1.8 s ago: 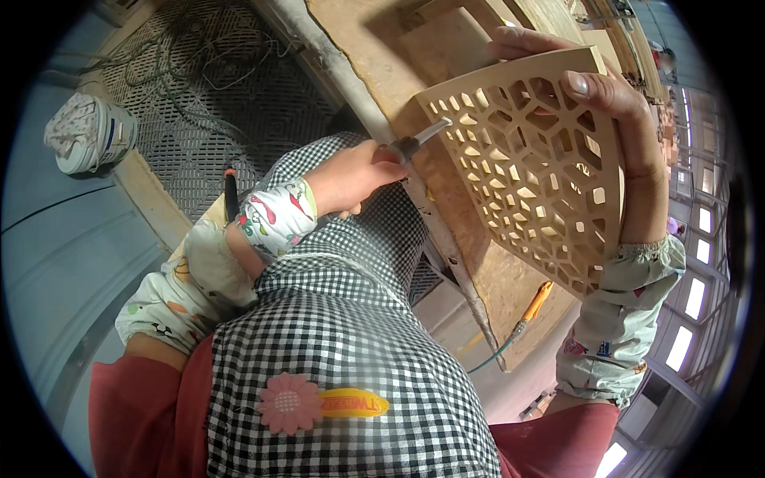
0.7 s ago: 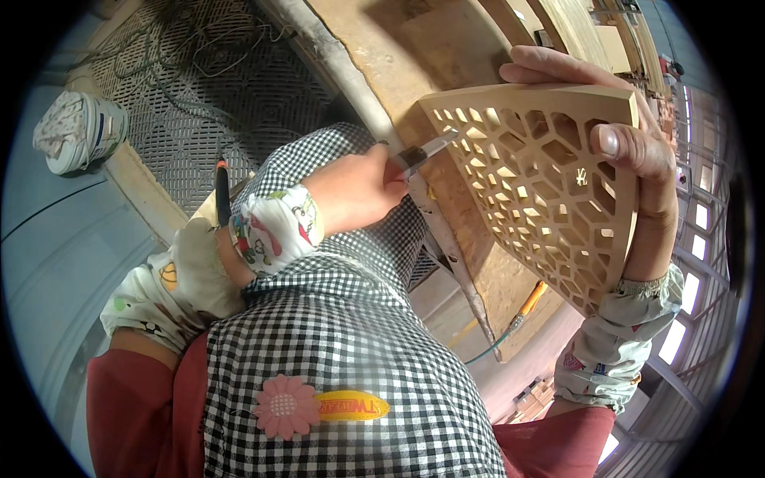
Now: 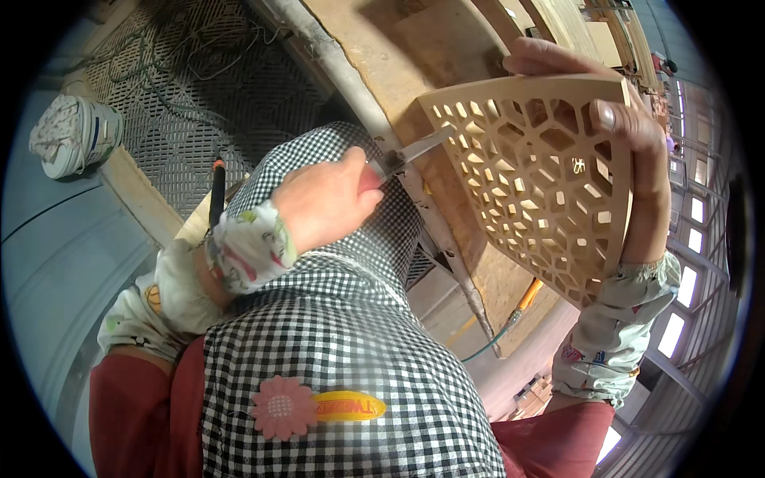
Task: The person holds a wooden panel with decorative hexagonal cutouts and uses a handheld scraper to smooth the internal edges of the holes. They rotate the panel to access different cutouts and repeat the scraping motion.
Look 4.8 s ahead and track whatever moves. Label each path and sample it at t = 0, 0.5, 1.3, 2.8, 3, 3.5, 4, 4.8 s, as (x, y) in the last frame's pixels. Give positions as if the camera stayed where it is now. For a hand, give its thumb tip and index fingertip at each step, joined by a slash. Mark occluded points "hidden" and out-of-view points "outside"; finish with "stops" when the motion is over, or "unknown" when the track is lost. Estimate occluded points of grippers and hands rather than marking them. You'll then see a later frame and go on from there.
wooden lattice panel: (538, 177) (550, 191) (535, 189) (542, 194) (551, 200) (545, 187) stops
red-handled scraper tool: (374, 174) (406, 163) (431, 153) (418, 164) (407, 181) (422, 178) (430, 171) (425, 179)
left hand: (371, 193)/(348, 173) (394, 177)/(377, 149) (417, 163)/(404, 145) (420, 185)/(398, 159) (417, 201)/(395, 177) (444, 197)/(424, 199) (444, 189)/(425, 179) (436, 199)/(419, 205)
right hand: (614, 119)/(537, 56) (609, 97)/(545, 52) (560, 72)/(522, 42) (568, 93)/(525, 58) (584, 119)/(534, 68) (595, 135)/(538, 69) (618, 150)/(552, 71) (612, 146)/(548, 68)

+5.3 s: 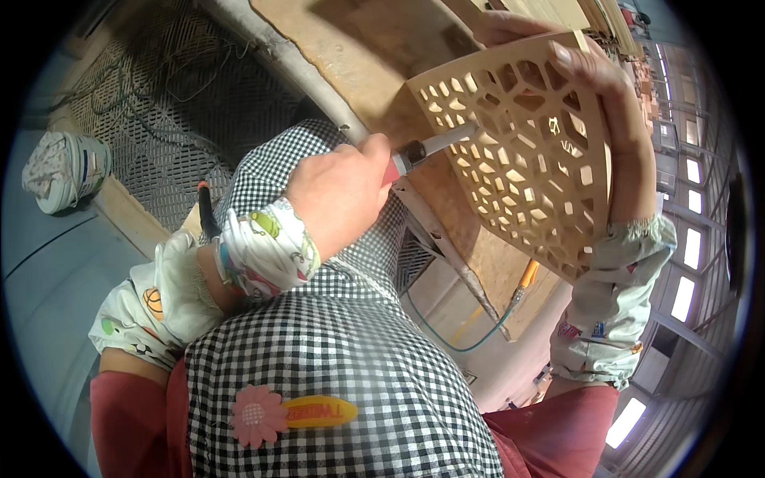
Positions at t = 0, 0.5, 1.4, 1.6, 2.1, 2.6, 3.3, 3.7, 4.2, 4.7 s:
wooden lattice panel: (521, 151) (521, 159) (519, 156) (506, 137) (501, 114) (491, 105) (513, 133) (530, 151) (521, 150) (523, 154)
red-handled scraper tool: (394, 166) (416, 149) (387, 167) (376, 180) (383, 186) (374, 190) (387, 176) (368, 165) (390, 136) (386, 143)
left hand: (383, 184)/(364, 157) (397, 160)/(387, 142) (399, 173)/(388, 179) (397, 179)/(378, 209) (406, 182)/(392, 203) (398, 192)/(381, 214) (405, 196)/(389, 202) (360, 183)/(341, 159) (379, 151)/(366, 133) (375, 154)/(360, 136)
right hand: (576, 79)/(510, 33) (530, 55)/(490, 26) (574, 60)/(498, 13) (557, 51)/(481, 11) (519, 8)/(479, 7) (496, 47)/(472, 15) (590, 34)/(517, 21) (596, 45)/(549, 27) (552, 28)/outside (536, 35)/(476, 1)

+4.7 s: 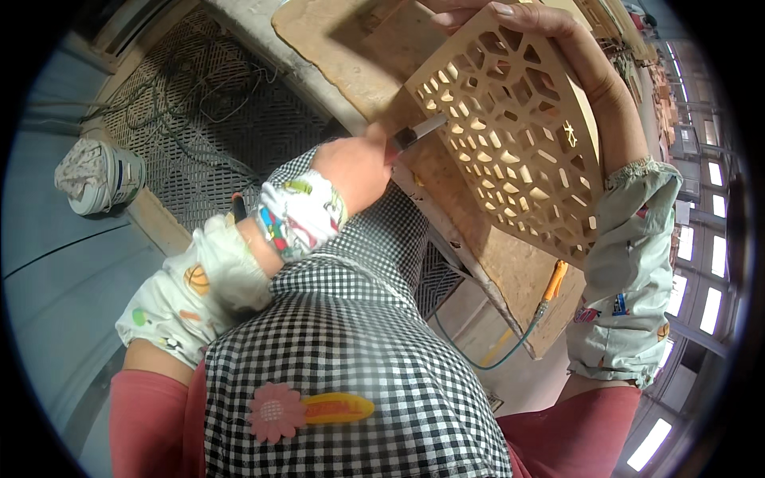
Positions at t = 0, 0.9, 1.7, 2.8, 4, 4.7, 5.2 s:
red-handled scraper tool: (393, 148) (380, 173) (384, 188) (333, 189) (353, 165) (358, 150) (371, 145)
left hand: (383, 159)/(369, 143) (396, 172)/(378, 193) (404, 188)/(380, 211) (334, 207)/(317, 162) (360, 177)/(343, 158) (368, 140)/(364, 163) (377, 151)/(375, 156)
right hand: (491, 16)/(445, 2) (533, 38)/(492, 38) (584, 86)/(566, 66) (567, 162)/(585, 193) (572, 124)/(589, 161) (561, 133)/(586, 173) (564, 137)/(587, 176)

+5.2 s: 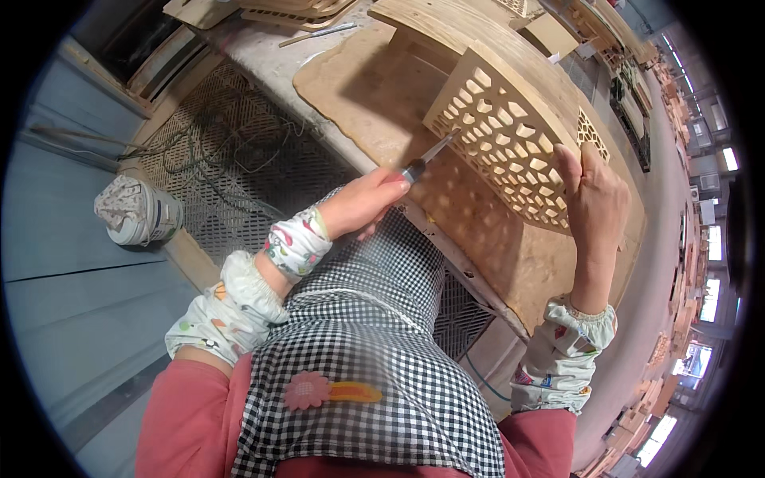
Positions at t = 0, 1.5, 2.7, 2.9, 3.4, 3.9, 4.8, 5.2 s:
wooden lattice panel: (510, 143) (536, 135) (564, 104) (626, 28) outside outside outside outside
red-handled scraper tool: (398, 179) (315, 179) (342, 132) (332, 139) (337, 133) (329, 73) (338, 45) (432, 16)
left hand: (403, 183)/(402, 190) (321, 192)/(301, 180) (347, 149)/(321, 130) (341, 148)/(323, 135) (347, 139)/(319, 127) (342, 77)/(318, 64) (355, 48)/(332, 41) (445, 15)/(416, 11)
right hand: (555, 145)/(584, 177) (554, 136)/(570, 145) (566, 123)/(592, 131) (650, 58)/(675, 92) outside outside outside outside

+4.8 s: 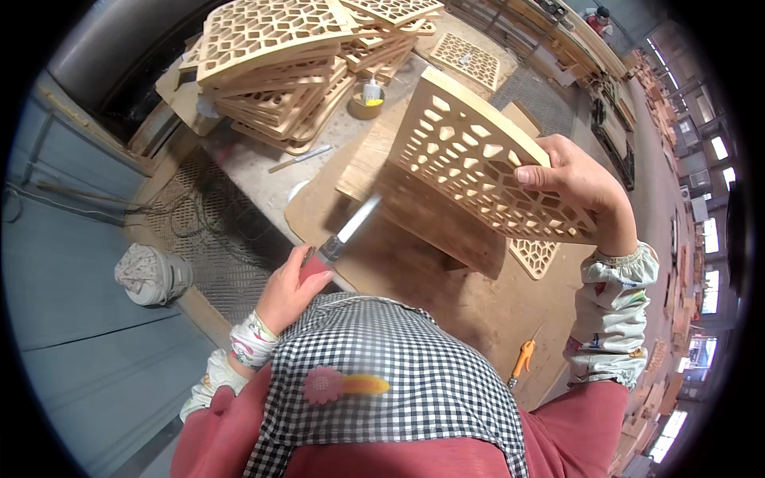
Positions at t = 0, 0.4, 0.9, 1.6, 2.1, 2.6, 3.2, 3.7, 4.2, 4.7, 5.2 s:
wooden lattice panel: (478, 161) (482, 168) (481, 177) (481, 171) (481, 174) (483, 172) (483, 173) (483, 173) (481, 172) (473, 173) (465, 177)
red-handled scraper tool: (318, 263) (379, 235) (409, 223) (409, 228) (411, 224) (423, 220) (428, 208) (418, 220) (425, 218) (405, 224) (399, 232)
left hand: (328, 274)/(314, 249) (386, 246)/(371, 218) (418, 230)/(405, 237) (414, 215)/(416, 237) (415, 218)/(410, 235) (427, 230)/(406, 229) (433, 215)/(418, 225) (425, 219)/(417, 236) (429, 229)/(407, 225) (409, 223)/(402, 242) (403, 218)/(402, 239)
right hand: (511, 177)/(510, 170) (507, 162)/(511, 173) (505, 171)/(509, 177) (506, 176)/(507, 174) (510, 179)/(509, 173) (516, 170)/(516, 172) (513, 179)/(510, 171) (514, 177)/(513, 171) (514, 174)/(515, 174) (497, 183)/(501, 176) (485, 201)/(485, 185)

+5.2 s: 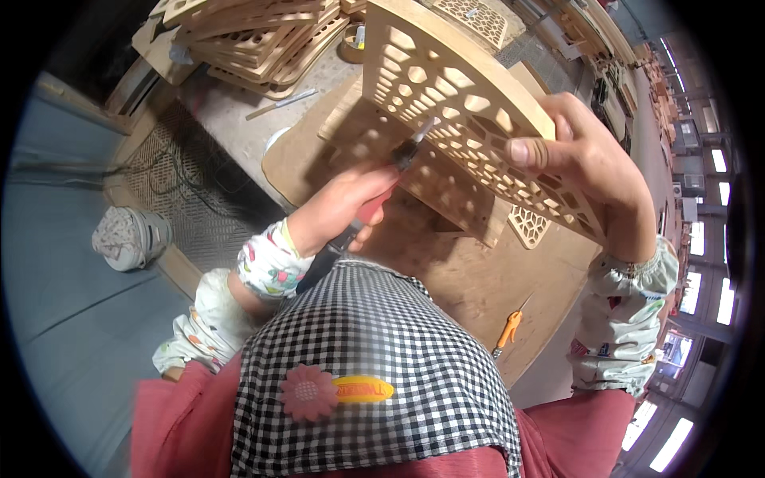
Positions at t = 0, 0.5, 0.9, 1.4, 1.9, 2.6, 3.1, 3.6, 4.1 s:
wooden lattice panel: (472, 122) (506, 132) (507, 134) (499, 144) (478, 130) (448, 122) (455, 120) (454, 115) (460, 116)
red-handled scraper tool: (382, 185) (368, 175) (385, 167) (366, 198) (353, 210) (392, 175) (381, 190) (401, 185) (394, 169)
left hand: (389, 169)/(386, 194) (374, 186)/(349, 186) (397, 181)/(370, 181) (379, 214)/(352, 213) (363, 226)/(344, 221) (398, 186)/(387, 199) (381, 182)/(386, 204) (405, 202)/(383, 199) (397, 189)/(369, 175)
right hand: (500, 154)/(495, 136) (510, 93)/(511, 104) (514, 101)/(507, 107) (506, 125)/(505, 129) (492, 147)/(486, 126) (472, 157)/(467, 117) (483, 170)/(482, 123) (474, 151)/(475, 108) (482, 148)/(479, 110)

